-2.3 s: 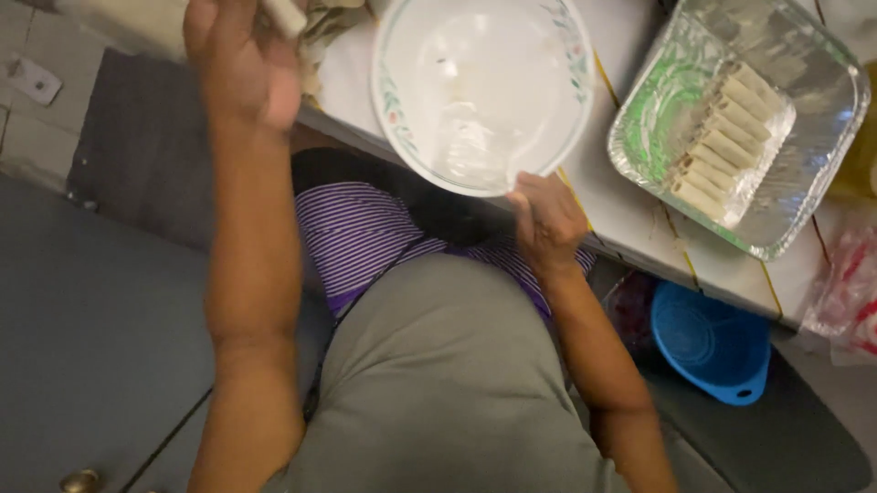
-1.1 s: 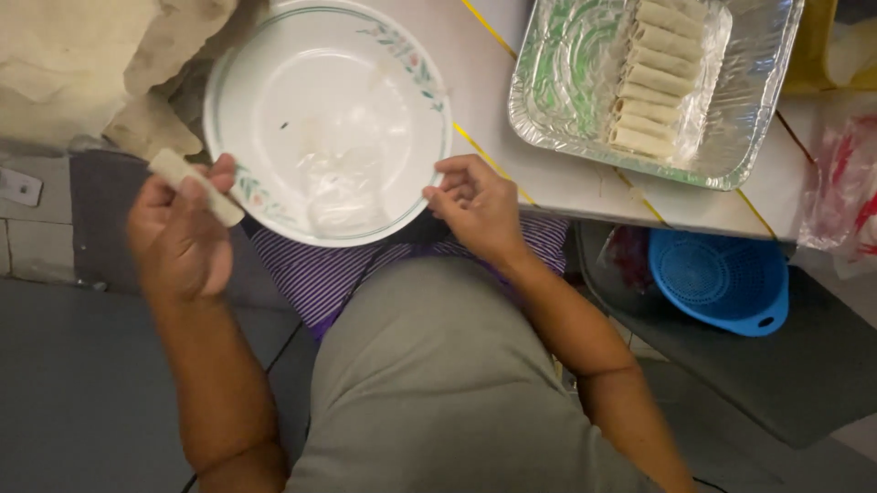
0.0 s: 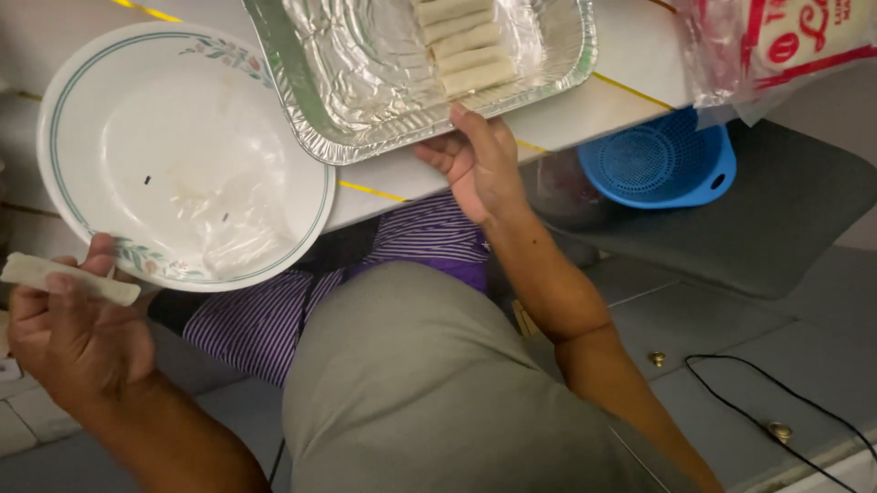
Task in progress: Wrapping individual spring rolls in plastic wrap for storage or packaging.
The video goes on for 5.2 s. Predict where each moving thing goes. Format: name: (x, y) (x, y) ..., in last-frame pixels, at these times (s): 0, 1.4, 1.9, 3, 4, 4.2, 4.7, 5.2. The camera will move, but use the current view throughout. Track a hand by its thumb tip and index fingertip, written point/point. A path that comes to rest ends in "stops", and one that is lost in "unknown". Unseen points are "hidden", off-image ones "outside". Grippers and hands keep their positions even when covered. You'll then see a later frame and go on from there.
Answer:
spring roll: (71, 279) (85, 297) (84, 311) (131, 219) (172, 198) (189, 200) (197, 225) (198, 250)
foil tray of spring rolls: (418, 34) (507, 120) (461, 55) (403, 36) stops
red and clear wrapper package: (788, 44) (788, 44) (788, 44) (788, 44) (788, 24) hidden hidden hidden
blue plastic colander: (654, 156) (654, 156) (654, 156) (654, 156) (654, 156) (654, 156) (654, 156) (718, 164)
left hand: (59, 272)/(71, 264) (82, 289)/(83, 279) (80, 303)/(86, 297) (133, 204)/(135, 210) (177, 182)/(174, 190) (184, 188)/(170, 187) (187, 211)/(179, 208) (187, 235)/(181, 237)
right hand: (453, 111)/(458, 121) (559, 223)/(550, 169) (514, 166)/(502, 133) (520, 158)/(506, 139) (758, 70)/(818, 24) (727, 108)/(782, 82) (658, 166)/(690, 149) (687, 190)/(684, 184)

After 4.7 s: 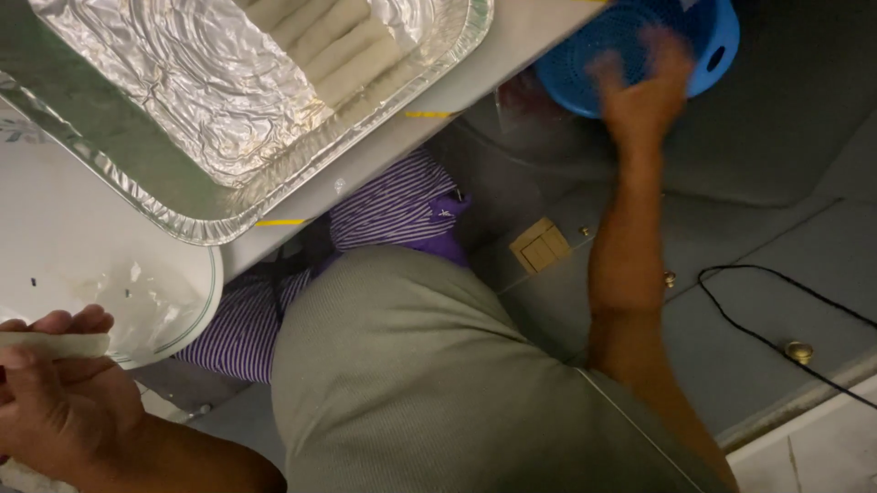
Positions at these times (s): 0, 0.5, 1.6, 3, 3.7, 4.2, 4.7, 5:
spring roll: (41, 345) (60, 365) (2, 397) outside outside outside (19, 253) (27, 246)
blue plastic colander: (633, 48) (699, 30) (588, 65) (579, 58) stops
left hand: (12, 343)/(18, 333) (31, 362)/(38, 357) outside/(1, 377) outside outside outside (9, 246)/(11, 248) (20, 236)/(18, 235)
right hand: (610, 66)/(647, 31) (666, 77)/(661, 69) (627, 33)/(701, 16) outside outside outside outside outside

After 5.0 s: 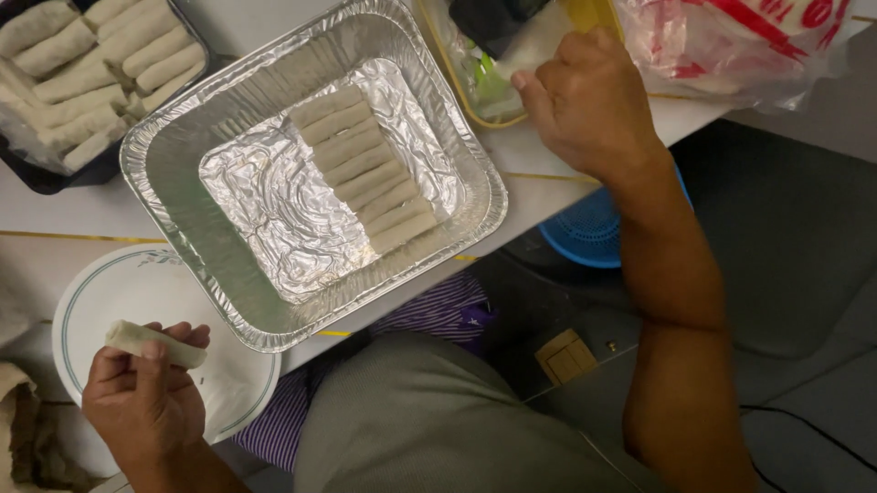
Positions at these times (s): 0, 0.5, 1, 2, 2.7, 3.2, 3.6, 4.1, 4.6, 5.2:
spring roll: (156, 345) (159, 344) (148, 355) (129, 399) (124, 412) (121, 423) (127, 425) (125, 429) stops
green-handled scissors: (484, 66) (484, 66) (484, 66) (484, 66) (484, 66) (484, 66) (485, 90) (475, 102) (482, 116) (503, 103)
left hand: (156, 339)/(152, 335) (158, 339)/(148, 340) (147, 351)/(135, 349) (129, 396)/(127, 387) (123, 408)/(120, 402) (119, 421)/(119, 409) (122, 422)/(124, 413) (120, 427)/(119, 417) (128, 423)/(128, 414) (129, 429)/(126, 419)
right hand: (516, 80)/(544, 92) (499, 84)/(511, 97) (487, 113)/(537, 106) (498, 112)/(510, 105) (506, 112)/(526, 110) (515, 120)/(513, 133) (472, 111)/(512, 115) (462, 117)/(521, 146) (462, 114)/(524, 144) (509, 130)/(549, 130)

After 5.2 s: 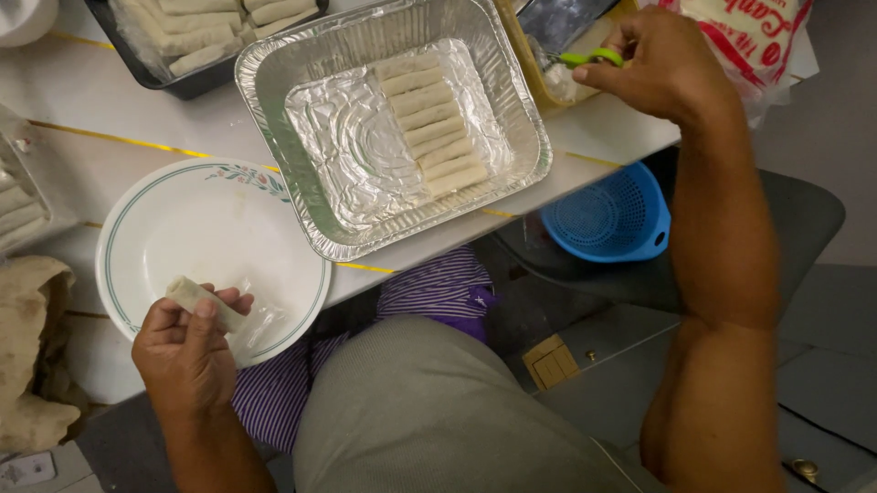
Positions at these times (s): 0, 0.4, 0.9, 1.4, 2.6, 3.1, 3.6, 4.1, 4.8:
spring roll: (207, 304) (191, 312) (186, 324) (365, 324) (387, 250) (369, 269) (369, 330) (326, 330) (316, 339)
yellow plastic container: (571, 38) (571, 38) (571, 38) (571, 38) (577, 71) (562, 101) stops
green-handled scissors: (573, 59) (610, 89) (687, 137) (586, 137) (594, 74) (611, 120) (482, 244) (372, 300) (368, 316)
left hand: (207, 300)/(201, 295) (191, 309)/(183, 302) (190, 324)/(188, 313) (379, 329)/(369, 313) (403, 256)/(396, 248) (382, 274)/(375, 270) (383, 339)/(381, 325) (339, 339)/(335, 324) (329, 350)/(325, 333)
right hand: (581, 73)/(614, 73) (618, 79)/(658, 84) (758, 135)/(755, 158) (599, 165)/(603, 171) (624, 70)/(605, 57) (640, 127)/(625, 120) (516, 256)/(521, 243) (391, 321)/(411, 321) (368, 353)/(374, 321)

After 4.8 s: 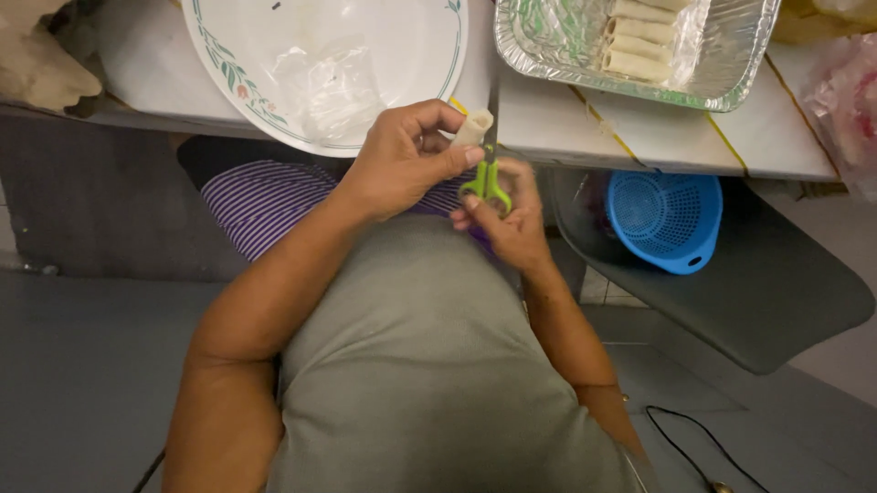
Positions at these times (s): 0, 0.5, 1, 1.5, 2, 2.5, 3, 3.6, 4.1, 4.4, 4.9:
spring roll: (467, 137) (453, 128) (445, 128) (443, 127) (449, 130) (460, 136) stops
green-handled scissors: (489, 159) (522, 160) (523, 178) (524, 183) (505, 194) (502, 198) (499, 194) (498, 192) (506, 189) (507, 188) (499, 191)
left hand: (481, 156)/(476, 137) (473, 142)/(470, 131) (466, 138)/(470, 127) (467, 142)/(473, 124) (474, 142)/(477, 126) stops
right hand: (470, 199)/(491, 168) (498, 198)/(488, 159) (501, 233)/(487, 188) (506, 241)/(490, 202) (496, 256)/(475, 217) (494, 261)/(474, 222) (489, 254)/(472, 219) (485, 249)/(472, 220) (486, 242)/(478, 214) (501, 248)/(479, 212) (495, 253)/(474, 218)

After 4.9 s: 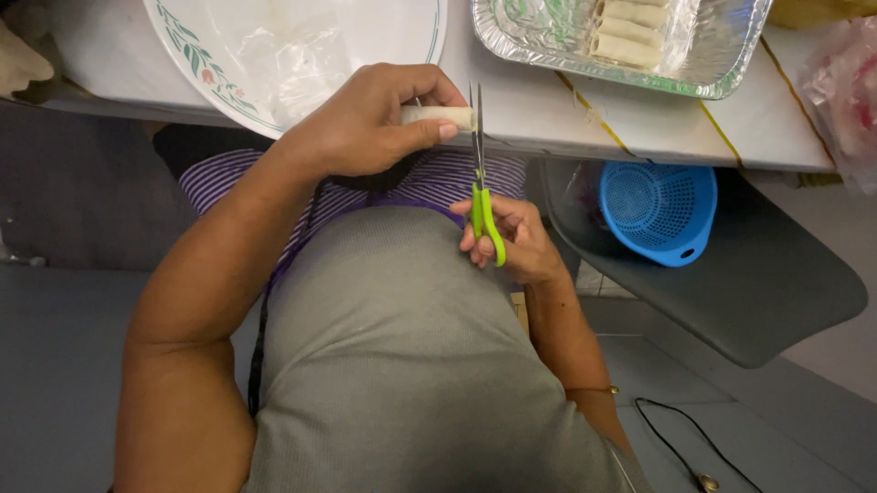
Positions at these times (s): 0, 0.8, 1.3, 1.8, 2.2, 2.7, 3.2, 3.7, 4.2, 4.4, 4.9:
left hand: (453, 132)/(462, 116) (453, 131)/(460, 118) (462, 121)/(464, 101) (461, 118)/(460, 96) (463, 122)/(463, 100) (461, 123)/(461, 99) (460, 124)/(463, 101) stops
right hand: (474, 246)/(454, 210) (465, 239)/(454, 212) (487, 244)/(459, 204) (477, 245)/(452, 205) (466, 241)/(449, 205) (465, 237)/(448, 205) (461, 237)/(448, 206) (471, 237)/(448, 205) (464, 234)/(447, 204) (461, 232)/(447, 204) (469, 231)/(454, 198)

